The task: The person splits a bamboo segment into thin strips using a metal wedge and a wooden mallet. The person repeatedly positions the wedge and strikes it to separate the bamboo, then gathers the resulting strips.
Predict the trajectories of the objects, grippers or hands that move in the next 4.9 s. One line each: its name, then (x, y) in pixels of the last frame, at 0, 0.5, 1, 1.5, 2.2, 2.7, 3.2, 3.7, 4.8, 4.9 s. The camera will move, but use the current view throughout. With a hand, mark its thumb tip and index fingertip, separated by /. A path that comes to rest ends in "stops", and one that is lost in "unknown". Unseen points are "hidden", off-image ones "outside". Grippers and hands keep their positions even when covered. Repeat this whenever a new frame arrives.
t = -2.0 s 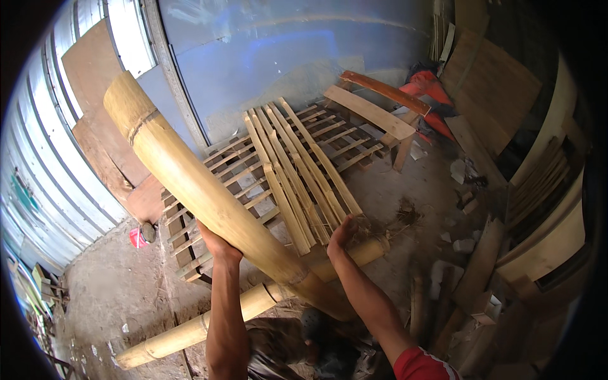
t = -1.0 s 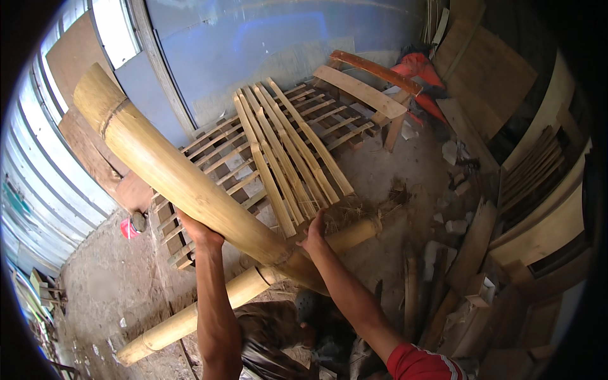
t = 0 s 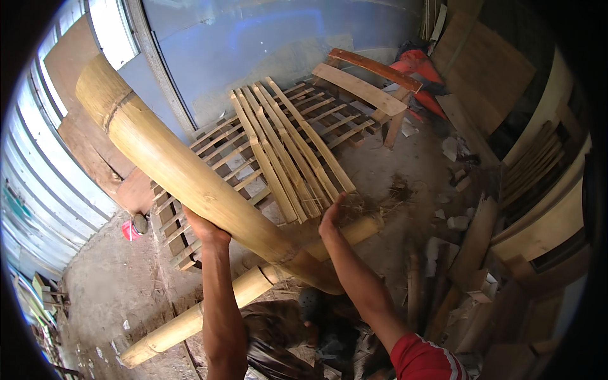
half-split bamboo segment: (199, 188) (217, 196) (275, 196) (305, 190) (319, 177) (338, 146) (300, 162) (301, 244) (362, 298) (371, 301)
machete with wooden handle: (377, 304) (377, 304) (377, 304) (377, 304) (371, 310) (392, 302) (449, 285) (404, 263) (435, 280) (442, 278)
left hand: (184, 197)/(201, 183) (183, 188)/(204, 174) (213, 183)/(239, 157) (244, 174)/(267, 150) (277, 161)/(298, 141) (306, 146)/(323, 121) (297, 160)/(308, 150) (321, 226)/(347, 222) (360, 269)/(377, 273) (369, 283)/(379, 282)
right hand: (344, 193)/(346, 209) (394, 217)/(372, 219) (443, 238)/(411, 237) (425, 292)/(417, 294) (363, 332)/(372, 331) (385, 321)/(386, 323) (441, 304)/(444, 304) (405, 294)/(401, 297) (428, 297)/(427, 304) (435, 297)/(433, 303)

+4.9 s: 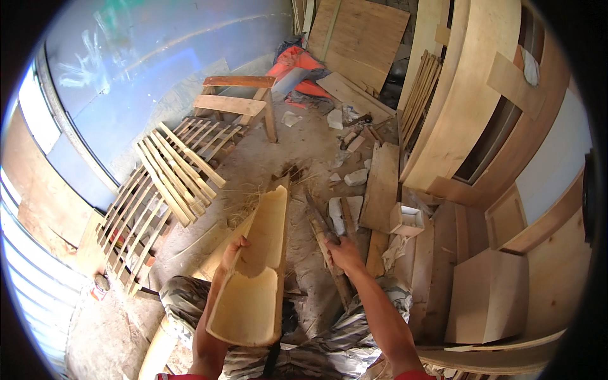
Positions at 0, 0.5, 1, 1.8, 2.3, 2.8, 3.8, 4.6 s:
half-split bamboo segment: (258, 258) (284, 265) (298, 253) (290, 209) (300, 209) (283, 193) (267, 166) (268, 164)
machete with wooden handle: (320, 220) (336, 217) (338, 214) (321, 191) (321, 171) (316, 152) (306, 161) (264, 158)
left hand: (246, 243)/(260, 242) (271, 257)/(279, 247) (283, 241)/(289, 227) (272, 191)/(279, 191) (271, 182)/(287, 185) (261, 220)/(249, 183) (254, 169)/(246, 152) (279, 189)/(240, 157)
right hand: (326, 240)/(331, 247) (343, 239)/(345, 246) (347, 238)/(352, 247) (341, 225)/(339, 232) (335, 228)/(334, 211) (328, 201)/(324, 192) (304, 228)/(313, 212) (284, 219)/(297, 185)

